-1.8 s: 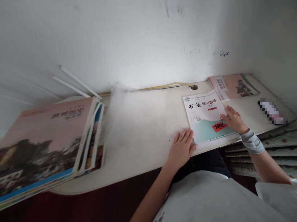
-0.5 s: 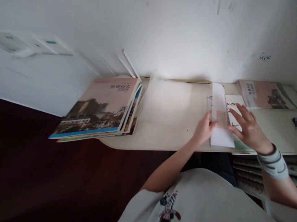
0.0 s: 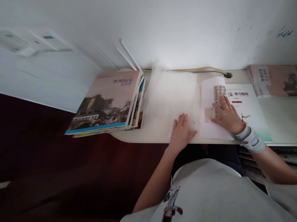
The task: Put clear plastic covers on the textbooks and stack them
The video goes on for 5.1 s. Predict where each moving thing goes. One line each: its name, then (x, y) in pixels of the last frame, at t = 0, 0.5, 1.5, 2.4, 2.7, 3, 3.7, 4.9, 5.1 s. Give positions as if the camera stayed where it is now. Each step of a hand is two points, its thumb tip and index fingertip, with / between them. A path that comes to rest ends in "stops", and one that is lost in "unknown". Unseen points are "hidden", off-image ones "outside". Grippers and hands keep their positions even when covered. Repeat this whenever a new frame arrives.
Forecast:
white and green calligraphy textbook: (233, 111) (230, 111) (232, 110) (228, 113) (227, 113) (227, 112) (226, 113) (222, 113) (222, 112)
left hand: (194, 130)/(187, 115) (188, 127)/(190, 118) (190, 115)/(192, 113) (198, 121)/(198, 117) (196, 120)/(194, 111) (192, 116)/(193, 104) (199, 114)/(193, 103) (212, 138)/(216, 127) (212, 139)/(215, 128)
right hand: (211, 118)/(213, 105) (206, 115)/(208, 103) (199, 122)/(201, 108) (204, 112)/(201, 104) (208, 97)/(210, 84) (208, 98)/(211, 85) (207, 99)/(210, 86) (208, 103)/(206, 89) (207, 104)/(206, 90)

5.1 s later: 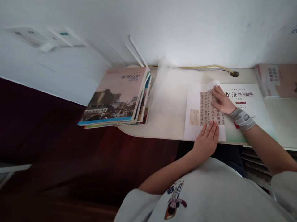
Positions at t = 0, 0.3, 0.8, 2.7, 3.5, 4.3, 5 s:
white and green calligraphy textbook: (226, 112) (226, 113) (224, 113) (246, 110) (240, 117) (230, 125) (227, 116)
clear plastic book cover: (199, 112) (198, 112) (197, 112) (253, 106) (240, 117) (231, 124) (228, 115)
left hand: (214, 138)/(218, 128) (213, 140)/(217, 129) (211, 140)/(215, 130) (251, 99)/(247, 84) (219, 89)/(215, 88) (216, 91)/(215, 92) (229, 123)/(230, 107)
right hand: (212, 103)/(211, 89) (210, 105)/(209, 90) (208, 108)/(206, 93) outside/(265, 72) (266, 129)/(264, 120) (270, 114)/(268, 115) (256, 96)/(253, 96)

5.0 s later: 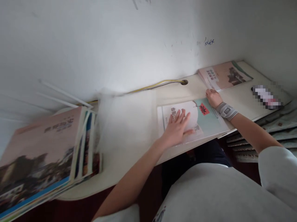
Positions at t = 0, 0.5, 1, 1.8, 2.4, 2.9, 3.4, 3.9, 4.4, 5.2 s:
white and green calligraphy textbook: (191, 120) (192, 123) (189, 122) (190, 126) (189, 126) (188, 126) (185, 125) (190, 125) stops
clear plastic book cover: (191, 119) (192, 122) (189, 121) (190, 125) (188, 125) (188, 125) (185, 123) (190, 125) stops
right hand: (208, 94)/(206, 94) (207, 93)/(205, 92) (184, 139)/(183, 121) (182, 116)/(183, 107) (193, 109)/(195, 100) (195, 106)/(196, 99) (187, 103)/(187, 98) (186, 99)/(190, 101) (195, 96)/(196, 95) (197, 107)/(196, 98)

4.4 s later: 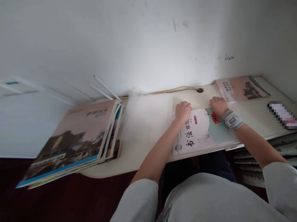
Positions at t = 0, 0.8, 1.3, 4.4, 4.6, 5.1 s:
white and green calligraphy textbook: (204, 129) (203, 130) (205, 131) (242, 89) stops
clear plastic book cover: (204, 129) (203, 130) (205, 131) (242, 89) stops
clear plastic book cover: (147, 119) (147, 119) (147, 119) (144, 119) (145, 119) (163, 115)
left hand: (192, 108)/(191, 106) (186, 110)/(182, 112) (181, 110)/(178, 116) (164, 120)/(165, 123) (169, 112)/(173, 117) (135, 106)/(142, 107)
right hand: (209, 104)/(210, 103) (209, 114)/(209, 106) (210, 115)/(210, 107) (215, 85)/(218, 84) (201, 99)/(201, 94) (200, 109)/(197, 101)

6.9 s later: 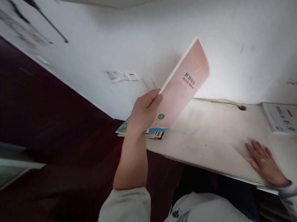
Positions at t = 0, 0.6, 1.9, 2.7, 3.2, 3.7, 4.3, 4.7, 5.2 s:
clear plastic book cover: (216, 134) (220, 134) (221, 134) (232, 134) (233, 133) (235, 132) (235, 132) (237, 133) (239, 132)
pink world history atlas: (179, 86) hidden hidden (209, 133) (209, 132) (210, 131) stops
right hand: (247, 158)/(246, 146) (244, 156)/(245, 145) (246, 155)/(246, 144) (252, 152)/(256, 143) (257, 152)/(254, 143) (252, 153)/(261, 146) (260, 154)/(257, 146) (262, 152)/(260, 155) (267, 153)/(265, 156)

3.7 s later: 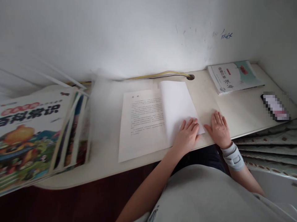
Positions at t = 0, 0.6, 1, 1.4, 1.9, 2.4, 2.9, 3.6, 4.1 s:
clear plastic book cover: (188, 110) (188, 109) (190, 110) (191, 109) (191, 110) (189, 112) (187, 115) stops
pink world history atlas: (161, 119) (162, 118) (163, 118) (164, 118) (169, 119) (169, 118) (167, 122) stops
left hand: (198, 134)/(200, 127) (194, 132)/(200, 126) (194, 132)/(199, 126) (199, 129)/(203, 122) (207, 135)/(208, 129) (195, 107)/(194, 106) (193, 105)/(190, 97) (191, 103)/(190, 96) (191, 111)/(185, 99)
right hand: (205, 125)/(212, 114) (212, 122)/(209, 115) (213, 120)/(212, 123) (216, 120)/(215, 123) (215, 120)/(213, 122) (206, 124)/(208, 115) stops

